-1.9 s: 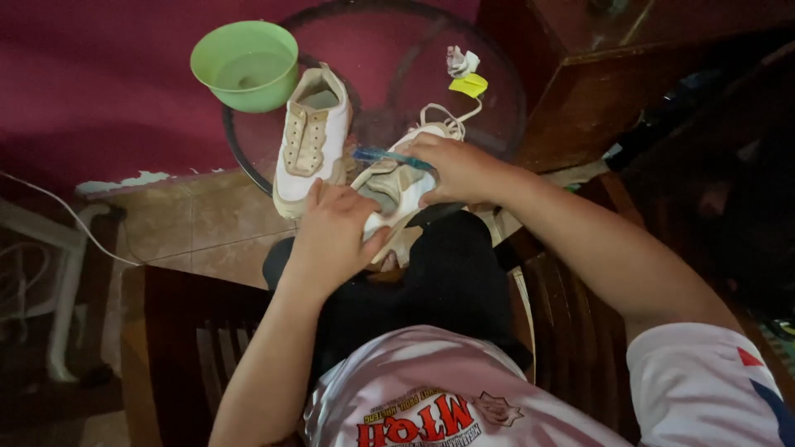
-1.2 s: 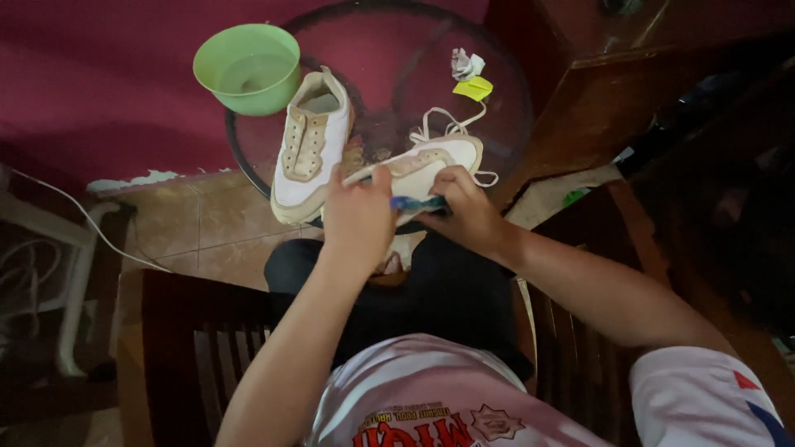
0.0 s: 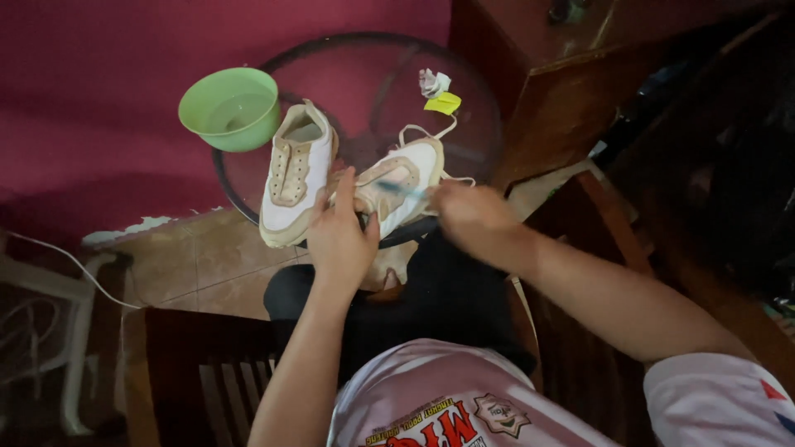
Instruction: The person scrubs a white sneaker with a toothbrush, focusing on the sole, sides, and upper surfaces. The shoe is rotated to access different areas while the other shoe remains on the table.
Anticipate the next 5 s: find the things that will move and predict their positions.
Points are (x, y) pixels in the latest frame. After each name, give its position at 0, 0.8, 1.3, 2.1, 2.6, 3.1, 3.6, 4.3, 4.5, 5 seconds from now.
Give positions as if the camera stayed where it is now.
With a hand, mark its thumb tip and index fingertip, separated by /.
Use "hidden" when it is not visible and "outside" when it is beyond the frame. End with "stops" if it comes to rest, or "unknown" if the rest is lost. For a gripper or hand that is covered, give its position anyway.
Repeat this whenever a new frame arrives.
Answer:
white and beige sneaker: (395, 186) (390, 189) (387, 204) (392, 203) (389, 203) (401, 207) (408, 199) (403, 200) (399, 201) (379, 188)
blue toothbrush: (407, 191) (413, 196) (406, 210) (428, 187) (423, 197) (436, 202) (415, 192) (466, 163) (484, 158) (444, 173)
left hand: (375, 219)/(351, 171) (384, 234)/(374, 202) (397, 249)/(378, 199) (397, 252)/(380, 204) (398, 253)/(381, 207) (409, 246)/(394, 215) (397, 246)/(395, 215) (382, 195)/(381, 181) (386, 244)/(327, 186) (354, 207)/(324, 209)
right hand: (435, 203)/(440, 201) (438, 192)/(434, 195) (422, 190)/(429, 187) (457, 155)/(453, 161) (433, 169)/(441, 177) (448, 164)/(467, 173) (446, 203)/(448, 188) (505, 183)/(499, 180) (512, 181)/(506, 177) (468, 198)/(463, 179)

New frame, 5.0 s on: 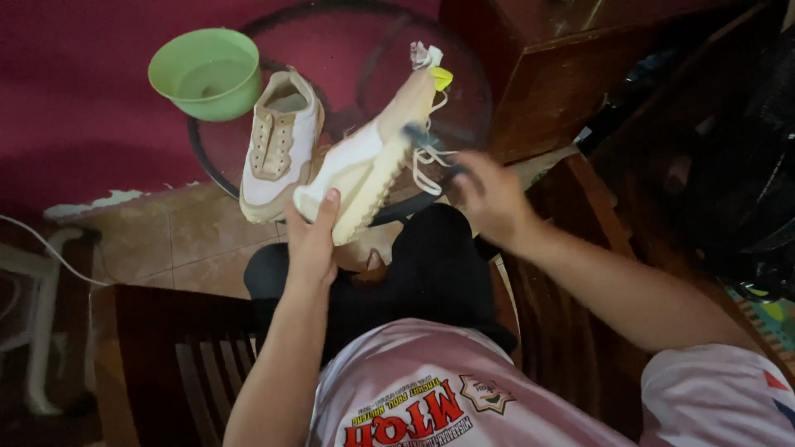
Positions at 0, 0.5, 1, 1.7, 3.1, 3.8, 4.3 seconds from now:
white and beige sneaker: (366, 164) (373, 162) (364, 164) (361, 165) (356, 141) (364, 143) (357, 133)
blue toothbrush: (435, 151) (400, 162) (410, 113) (398, 143) (380, 197) (395, 157) (390, 222)
left hand: (340, 183)/(308, 185) (323, 194)/(356, 203) (315, 197)/(354, 200) (314, 202)/(352, 198) (324, 167)/(327, 189) (318, 175)/(353, 174) (303, 183)/(345, 178)
right hand: (458, 179)/(453, 159) (436, 174)/(424, 167) (448, 149)/(435, 119) (431, 169)/(419, 155) (427, 206)/(410, 199) (440, 181)/(420, 170) (434, 209)/(412, 203)

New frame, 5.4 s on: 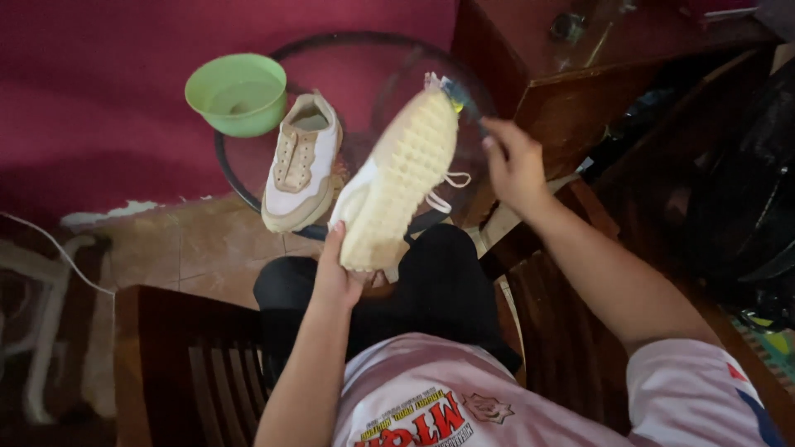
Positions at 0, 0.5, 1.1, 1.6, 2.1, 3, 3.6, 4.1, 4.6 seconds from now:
white and beige sneaker: (395, 180) (405, 168) (368, 180) (380, 186) (382, 190) (402, 188) (402, 186) (401, 186) (414, 192)
blue toothbrush: (467, 107) (495, 138) (453, 126) (383, 191) (408, 149) (433, 185) (447, 157) (460, 154) (432, 187)
left hand: (341, 218)/(365, 216) (387, 252)/(313, 217) (390, 240)/(388, 237) (392, 261)/(407, 246) (372, 249)/(376, 227) (393, 242)/(352, 214) (393, 245)/(350, 210) (394, 246)/(351, 209) (396, 245)/(368, 210)
right hand: (487, 140)/(479, 123) (497, 142)/(489, 131) (476, 150)/(461, 133) (425, 195)/(417, 192) (456, 158)/(435, 152) (461, 195)/(448, 183) (488, 172)/(471, 165) (491, 169)/(482, 161) (458, 191)/(443, 184)

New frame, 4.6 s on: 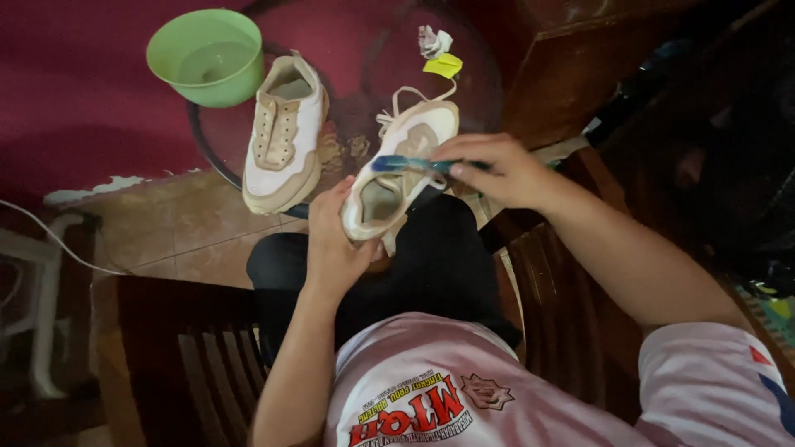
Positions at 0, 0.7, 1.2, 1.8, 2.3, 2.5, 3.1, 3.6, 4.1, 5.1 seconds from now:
white and beige sneaker: (400, 169) (400, 172) (406, 168) (402, 167) (401, 163) (390, 167) (385, 168) (383, 172) (390, 164) (381, 174)
blue toothbrush: (420, 164) (397, 181) (398, 200) (445, 189) (386, 163) (416, 116) (464, 68) (468, 74) (400, 268) (473, 45)
left hand: (383, 227)/(350, 192) (375, 224)/(352, 191) (376, 226)/(365, 192) (389, 225)/(373, 189) (393, 220)/(374, 185) (374, 215)/(356, 185) (359, 212)/(342, 180) (358, 220)/(344, 182) (360, 192)/(363, 161) (373, 228)/(302, 170)
right hand: (448, 168)/(431, 160) (432, 175)/(418, 171) (440, 197)/(447, 205) (501, 192)/(483, 182) (410, 193)/(426, 171) (447, 151)/(450, 140) (478, 98)/(482, 72) (450, 120)/(456, 83) (415, 216)/(404, 196) (448, 100)/(460, 85)

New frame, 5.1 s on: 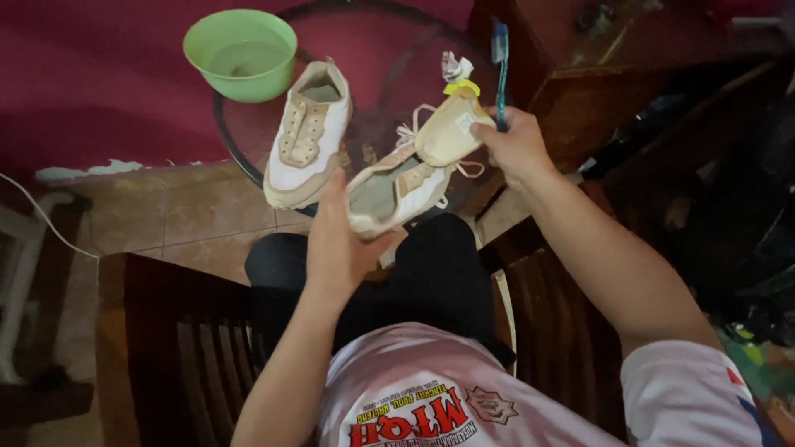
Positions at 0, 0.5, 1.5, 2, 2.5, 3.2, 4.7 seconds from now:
white and beige sneaker: (404, 184) (405, 186) (406, 188) (403, 186) (411, 177) (408, 178) (428, 151)
blue toothbrush: (502, 77) (474, 138) (496, 149) (508, 132) (439, 183) (406, 181) (428, 174)
left hand: (394, 234)/(334, 170) (404, 233)/(364, 179) (405, 236)/(366, 196) (407, 233)/(372, 207) (409, 235)/(382, 215) (390, 235)/(353, 207) (385, 194)/(376, 191)
right hand: (473, 124)/(484, 112) (508, 146)/(515, 140) (514, 167)/(516, 154) (536, 158)/(534, 139) (490, 190)/(472, 184) (453, 174)/(457, 175) (481, 162)/(472, 162)

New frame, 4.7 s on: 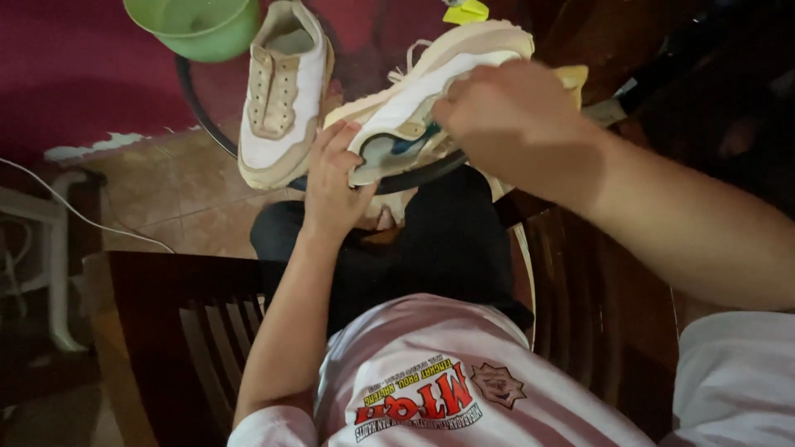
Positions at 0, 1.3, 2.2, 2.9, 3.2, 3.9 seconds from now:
white and beige sneaker: (416, 109) (425, 115) (421, 110) (420, 103) (394, 105) (402, 111)
blue toothbrush: (416, 140) hidden (466, 75) (457, 110) (468, 106) (422, 146)
left hand: (372, 165)/(359, 163) (392, 149)/(376, 99) (398, 155)/(371, 94) (409, 167)/(390, 113) (387, 174)/(407, 142) (420, 199)/(402, 165)
right hand: (478, 120)/(469, 120) (495, 106)/(501, 103) (504, 85)/(505, 88) (519, 92)/(508, 92) (496, 116)/(504, 119) (485, 98)/(502, 119)

